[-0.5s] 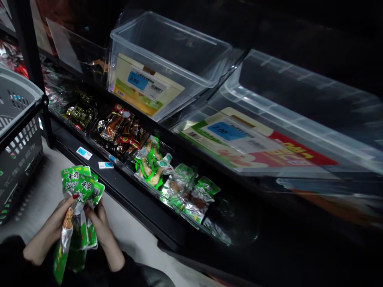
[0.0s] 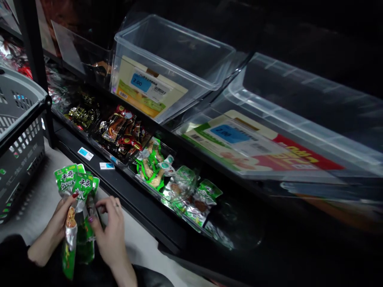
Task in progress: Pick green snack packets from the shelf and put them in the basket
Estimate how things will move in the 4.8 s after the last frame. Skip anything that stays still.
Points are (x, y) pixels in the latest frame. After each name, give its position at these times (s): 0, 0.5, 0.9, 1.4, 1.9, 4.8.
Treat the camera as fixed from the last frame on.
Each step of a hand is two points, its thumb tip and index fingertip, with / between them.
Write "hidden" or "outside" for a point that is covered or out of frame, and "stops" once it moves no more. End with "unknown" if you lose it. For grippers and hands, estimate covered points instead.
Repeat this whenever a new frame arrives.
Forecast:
bunch of green snack packets: (77, 214) (74, 202) (75, 208) (85, 220) stops
left hand: (81, 194)/(83, 194) (74, 188)/(76, 192) (70, 193)/(72, 195) (74, 196)/(79, 203) unknown
right hand: (89, 211)/(93, 202) (94, 207)/(93, 195) (129, 197)/(122, 193) (114, 192)/(103, 195) (106, 197)/(101, 195) (106, 194)/(99, 187)

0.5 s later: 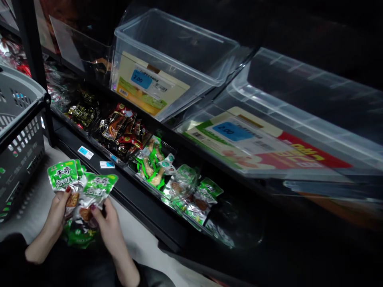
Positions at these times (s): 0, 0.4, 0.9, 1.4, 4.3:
bunch of green snack packets: (73, 201) (74, 207) (85, 219) stops
left hand: (73, 187)/(75, 191) (70, 192)/(72, 194) (73, 195)/(79, 203) unknown
right hand: (93, 206)/(93, 194) (129, 196)/(121, 192) (114, 191)/(103, 194) (106, 196)/(101, 194) (106, 194)/(98, 186)

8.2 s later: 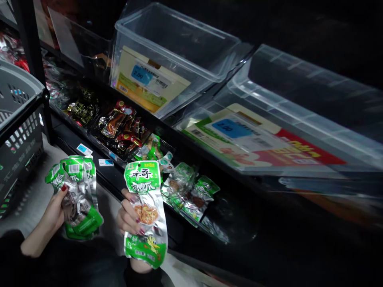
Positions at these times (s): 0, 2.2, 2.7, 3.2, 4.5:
bunch of green snack packets: (77, 198) hidden hidden (80, 206) (74, 202)
green and silver snack packet: (145, 214) outside outside stops
right hand: (149, 200)/(133, 201) outside outside (79, 197)/(83, 190) unknown

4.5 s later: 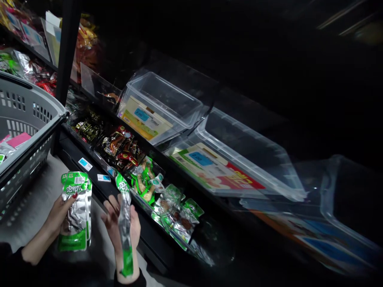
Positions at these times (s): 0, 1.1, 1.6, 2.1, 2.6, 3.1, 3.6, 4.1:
bunch of green snack packets: (75, 211) (77, 212) (78, 219) (80, 216) (81, 212) (80, 211) stops
green and silver snack packet: hidden (133, 189) outside outside stops

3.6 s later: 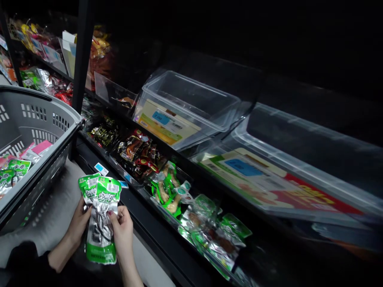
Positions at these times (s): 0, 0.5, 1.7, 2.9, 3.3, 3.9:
bunch of green snack packets: (99, 217) (98, 217) (90, 213) (94, 214) (95, 214) (99, 225)
green and silver snack packet: hidden hidden (115, 215) outside outside outside
right hand: (111, 210)/(116, 218) (109, 210)/(115, 218) (117, 216)/(115, 205) (1, 153)/(3, 146) (87, 170)/(90, 170) (108, 213)/(112, 219)

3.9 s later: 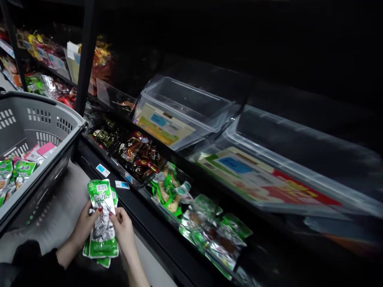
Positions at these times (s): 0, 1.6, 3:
bunch of green snack packets: (102, 223) (94, 219) (81, 216)
green and silver snack packet: hidden (126, 218) outside
left hand: (102, 207)/(102, 200) (94, 203)/(95, 200) unknown
right hand: (111, 212)/(115, 218) (125, 216)/(120, 213) (93, 185)/(96, 182)

